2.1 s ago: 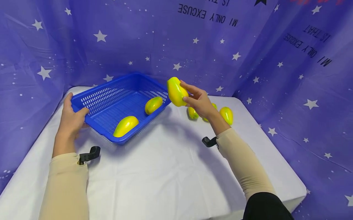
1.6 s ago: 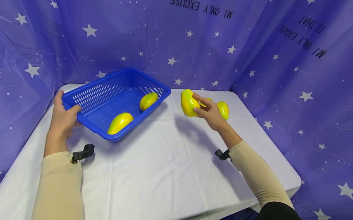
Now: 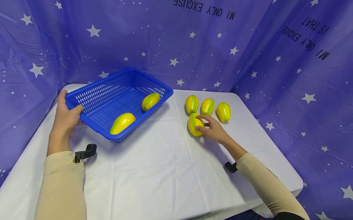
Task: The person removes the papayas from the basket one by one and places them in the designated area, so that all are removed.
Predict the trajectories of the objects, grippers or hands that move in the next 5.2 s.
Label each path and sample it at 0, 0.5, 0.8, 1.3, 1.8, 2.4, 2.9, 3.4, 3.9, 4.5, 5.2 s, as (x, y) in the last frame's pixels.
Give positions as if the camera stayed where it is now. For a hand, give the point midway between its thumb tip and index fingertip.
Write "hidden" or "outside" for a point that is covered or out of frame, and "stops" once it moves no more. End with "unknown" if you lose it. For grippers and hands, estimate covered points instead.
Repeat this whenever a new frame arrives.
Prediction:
yellow-green papaya: (151, 101) (151, 101) (151, 101) (151, 101) (151, 101) (132, 95) (124, 90) (122, 90) (124, 90) (127, 93) (127, 93)
right hand: (196, 123) (196, 123) (195, 115) (176, 80) (137, 77) (126, 75) (124, 82) (123, 69) (120, 81) (121, 89) (120, 89)

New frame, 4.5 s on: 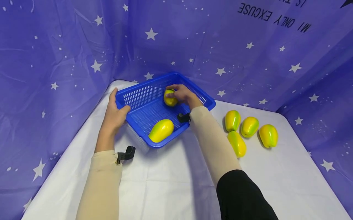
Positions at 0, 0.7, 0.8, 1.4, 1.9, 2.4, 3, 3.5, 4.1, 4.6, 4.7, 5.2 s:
yellow-green papaya: (171, 98) (171, 98) (171, 98) (170, 99) (170, 99) (170, 98) (171, 96) (174, 89) (186, 86) (201, 88) (205, 91) (223, 95)
right hand: (165, 92) (164, 93) (164, 93) (163, 94) (163, 95) (163, 95) (164, 91) (168, 84) (180, 83) (195, 86) (199, 88) (217, 94)

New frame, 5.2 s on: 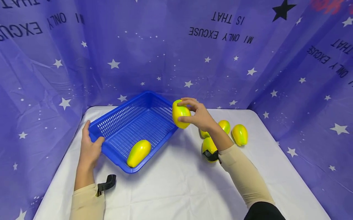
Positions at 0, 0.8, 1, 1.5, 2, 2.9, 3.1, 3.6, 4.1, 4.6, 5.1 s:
yellow-green papaya: (181, 114) (212, 122) (219, 127) (230, 142) (231, 152) (227, 151) (227, 150) (219, 149) stops
right hand: (178, 112) (209, 120) (216, 125) (226, 140) (226, 150) (225, 147) (227, 146) (233, 125) (196, 101) (144, 97) (113, 117)

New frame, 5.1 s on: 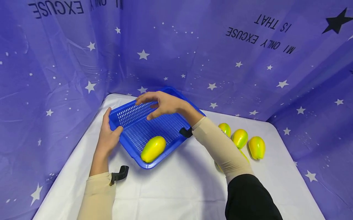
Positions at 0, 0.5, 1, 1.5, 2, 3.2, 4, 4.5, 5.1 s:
yellow-green papaya: (153, 149) (153, 149) (153, 149) (148, 141) (147, 136) (142, 135) (143, 123) (151, 118) (161, 115)
right hand: (140, 111) (139, 138) (141, 150) (138, 133) (144, 132) (138, 135) (141, 124) (151, 119) (163, 117)

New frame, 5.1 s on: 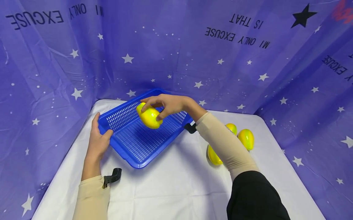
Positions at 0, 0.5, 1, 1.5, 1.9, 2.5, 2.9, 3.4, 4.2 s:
yellow-green papaya: (149, 116) (158, 116) (172, 115) (186, 115) (200, 117) (219, 120) (233, 128) (246, 139) (253, 164)
right hand: (149, 116) (158, 116) (173, 116) (188, 116) (202, 117) (222, 121) (237, 129) (251, 141) (257, 165)

